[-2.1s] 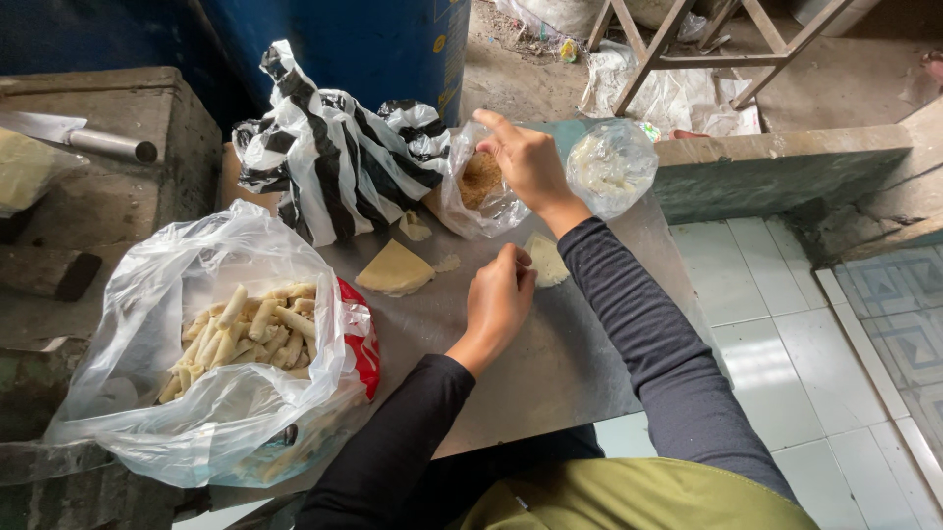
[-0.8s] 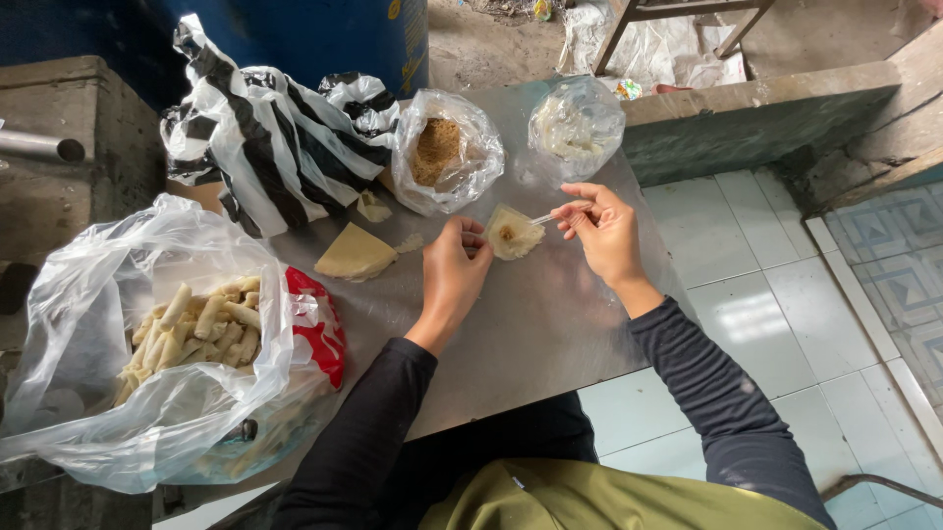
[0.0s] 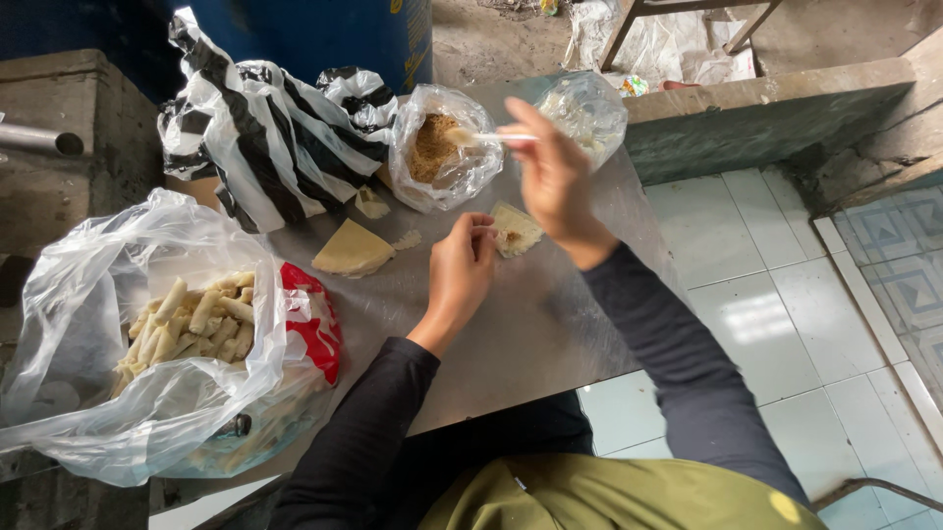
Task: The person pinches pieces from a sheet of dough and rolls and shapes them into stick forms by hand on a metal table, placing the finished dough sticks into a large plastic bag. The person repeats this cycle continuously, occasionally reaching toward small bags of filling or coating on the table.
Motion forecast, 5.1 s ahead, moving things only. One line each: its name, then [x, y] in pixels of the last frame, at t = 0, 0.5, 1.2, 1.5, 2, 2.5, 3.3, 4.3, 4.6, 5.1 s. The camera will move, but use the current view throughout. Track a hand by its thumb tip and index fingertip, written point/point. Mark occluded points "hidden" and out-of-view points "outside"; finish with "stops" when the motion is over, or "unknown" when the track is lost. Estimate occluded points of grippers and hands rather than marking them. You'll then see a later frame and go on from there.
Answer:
small clear plastic spoon: [486, 137] [460, 147] [460, 147] [460, 147] [460, 147] [460, 147] hidden hidden hidden hidden
thin pale dough wrapper: [514, 231] [515, 230] [513, 229] [514, 229] [514, 230] [504, 220] stops
left hand: [489, 235]/[486, 222] [498, 246]/[495, 237] [502, 253]/[502, 254] [503, 253]/[502, 253] [501, 253]/[502, 251] [497, 249]/[500, 247] [496, 231]/[492, 231] [499, 220]/[487, 222] [501, 225]/[494, 220] [492, 208]/[481, 205]
right hand: [518, 139]/[515, 104] [538, 227]/[538, 180] [540, 232]/[539, 191] [543, 233]/[537, 197] [545, 229]/[537, 197] [518, 244]/[510, 205] [513, 229]/[502, 195] [509, 215]/[511, 189] [514, 220]/[508, 191] [509, 212]/[510, 177]

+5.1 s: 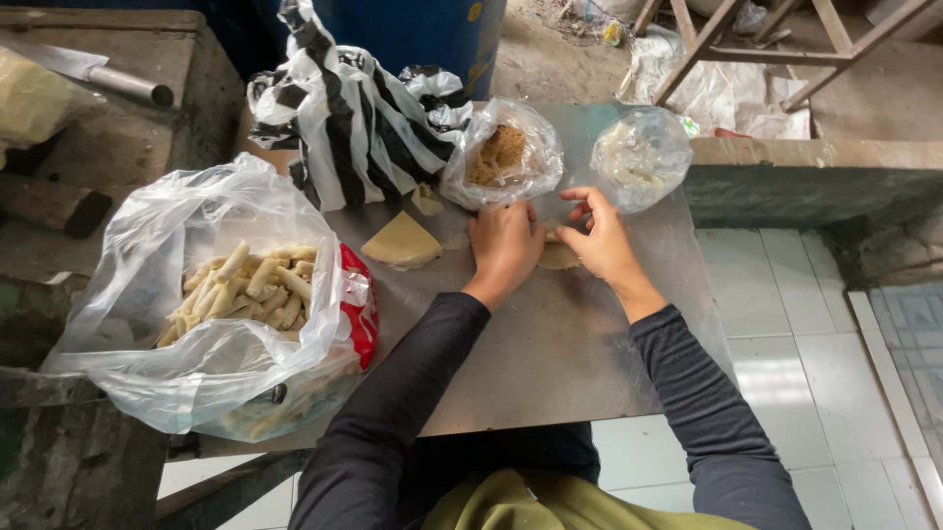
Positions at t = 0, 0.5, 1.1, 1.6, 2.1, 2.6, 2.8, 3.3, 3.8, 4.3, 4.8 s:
small clear plastic spoon: hidden hidden hidden [510, 126] [522, 129] [563, 139] [588, 189] [594, 235] [596, 244] hidden hidden
thin pale dough wrapper: [557, 256] [557, 256] [557, 256] [557, 256] [557, 256] [557, 256] [547, 245] [545, 250] [550, 248] [551, 248] [555, 237]
left hand: [540, 226]/[530, 221] [550, 220]/[537, 216] [249, 262]/[197, 263] [543, 246]/[527, 234] [526, 246]/[525, 236] [540, 238]/[535, 224] [528, 229]/[529, 218] [535, 230]/[536, 215] [541, 225]/[546, 216] [546, 231]/[543, 232] [554, 240]/[550, 240]
right hand: [556, 232]/[563, 198] [573, 195]/[590, 173] [537, 160]/[538, 142] [504, 117]/[510, 100] [533, 110]/[529, 95] [607, 120]/[609, 104] [635, 176]/[635, 162] [633, 234]/[633, 223] [627, 256]/[613, 253] [573, 170]/[589, 131] [586, 232]/[594, 209]

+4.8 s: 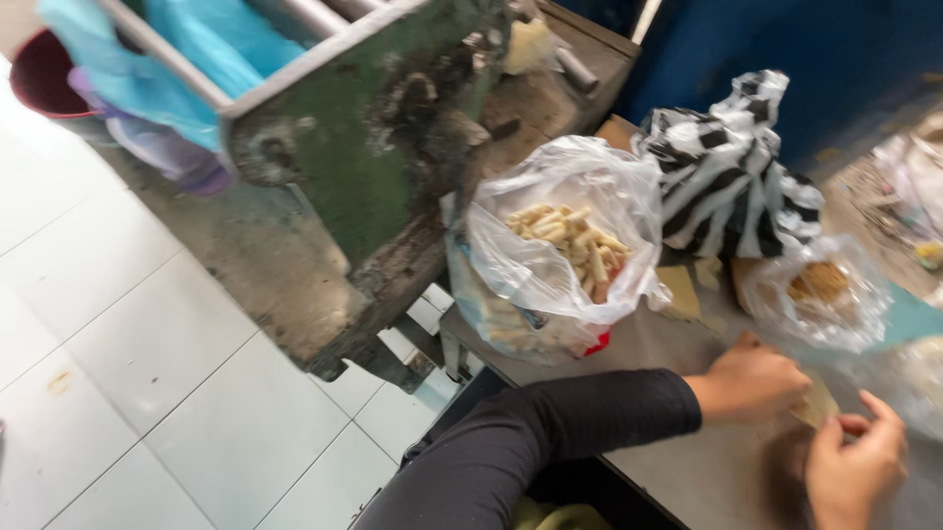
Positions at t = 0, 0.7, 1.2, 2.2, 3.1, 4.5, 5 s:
left hand: [790, 403]/[785, 399] [781, 403]/[786, 397] [775, 402]/[774, 409] [795, 384]/[790, 383] [798, 381]/[795, 380] [591, 219]/[562, 216] [661, 359]/[679, 324]
right hand: [829, 422]/[859, 408] [816, 414]/[846, 403] [816, 406]/[836, 388] [826, 398]/[843, 374] [821, 398]/[849, 374] [696, 309]/[709, 281] [671, 298]/[669, 276]

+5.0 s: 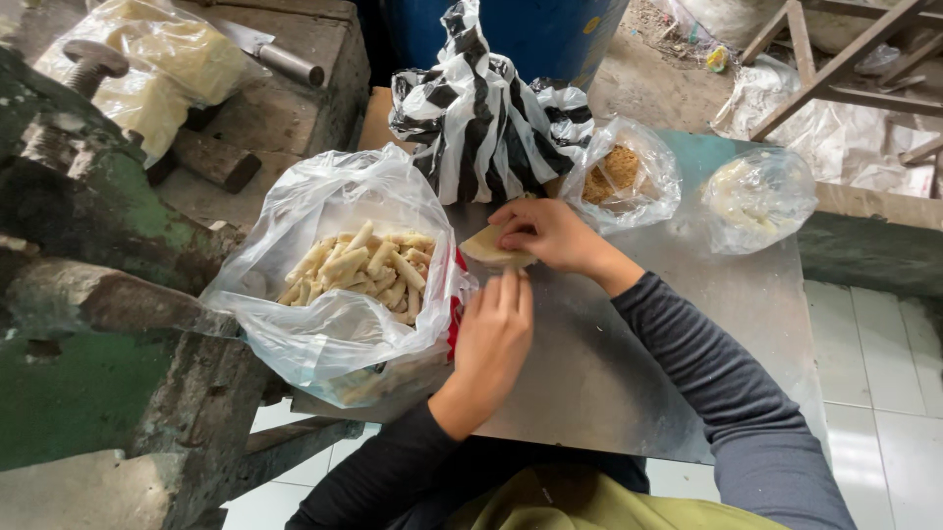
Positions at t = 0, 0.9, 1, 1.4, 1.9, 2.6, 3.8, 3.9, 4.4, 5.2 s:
thin pale dough wrapper: hidden hidden hidden [487, 233] [508, 224] [649, 260] [663, 292] [657, 290] stops
left hand: [517, 308]/[516, 268] [506, 300]/[501, 266] [510, 300]/[507, 262] [510, 291]/[505, 246] [510, 284]/[502, 241] [547, 310]/[553, 274] [645, 286]/[645, 264] [637, 281]/[636, 261] [613, 309]/[621, 281] [618, 324]/[626, 295]
right hand: [503, 243]/[493, 223] [515, 247]/[489, 225] [515, 245]/[490, 225] [510, 235]/[490, 213] [522, 193]/[506, 171] [663, 267]/[655, 248] [774, 251]/[743, 228] [768, 247]/[740, 225] [756, 251]/[767, 222] [680, 308]/[652, 274]

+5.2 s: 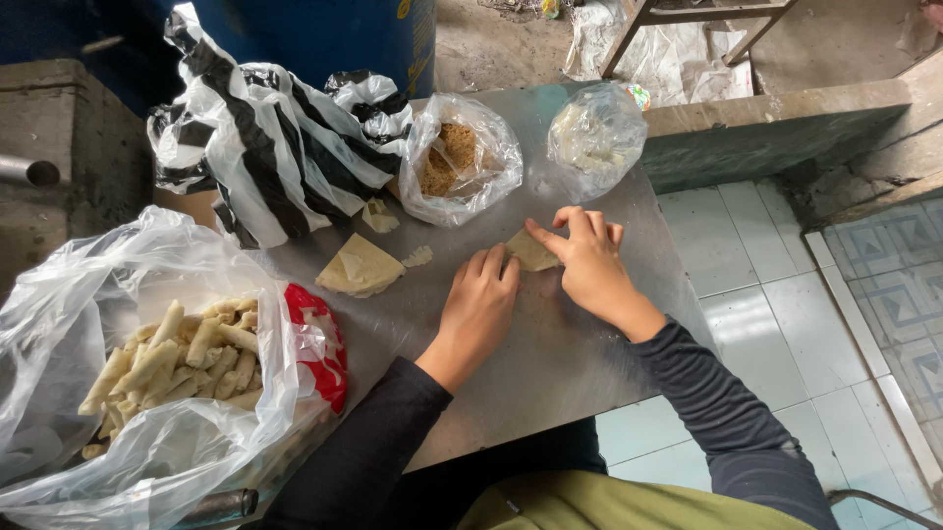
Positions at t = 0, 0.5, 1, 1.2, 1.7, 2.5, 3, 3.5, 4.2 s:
small clear plastic spoon: hidden hidden hidden hidden [459, 142] [560, 239] [550, 271] [456, 165] [436, 166]
left hand: [515, 288]/[512, 258] [490, 273]/[493, 260] [523, 253]/[508, 238] [514, 245]/[507, 237] [508, 244]/[505, 233] [499, 239]/[497, 229] [492, 237]/[498, 230] [512, 251]/[507, 246] [514, 262]/[511, 258]
right hand: [567, 252]/[532, 228] [557, 241]/[533, 212] [481, 188]/[476, 155] [456, 161]/[451, 145] [475, 120]/[472, 126] [596, 236]/[584, 235] [568, 302]/[558, 286] [488, 165]/[481, 136] [552, 255]/[561, 247]

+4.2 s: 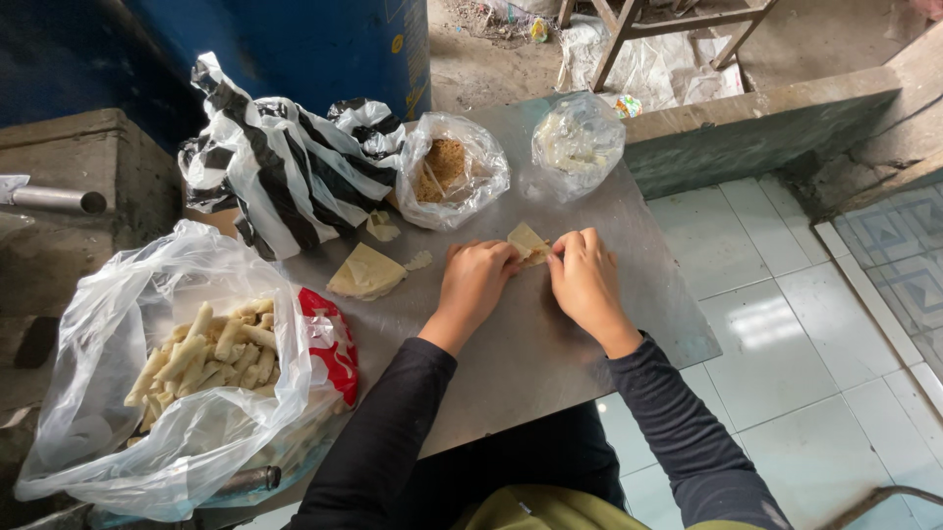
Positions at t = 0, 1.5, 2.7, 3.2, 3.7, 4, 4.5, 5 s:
thin pale dough wrapper: [529, 246] [521, 238] [519, 234] [516, 202] [514, 203] [456, 184] hidden hidden
small torn dough scrap: [382, 225] [382, 225] [382, 225] [382, 225] [382, 225] [382, 225] [354, 225] [392, 212]
left hand: [515, 266]/[512, 262] [507, 236]/[504, 242] [510, 239]/[507, 229] [504, 186]/[493, 179] [482, 231]/[480, 230] [373, 239]/[369, 228] [374, 217]/[366, 209] [376, 210]/[386, 195]
right hand: [552, 258]/[559, 249] [534, 239]/[532, 234] [523, 230]/[527, 225] [518, 189]/[527, 184] [531, 206]/[521, 196] [481, 178]/[477, 175] [346, 185]/[334, 176] [413, 211]/[400, 199]

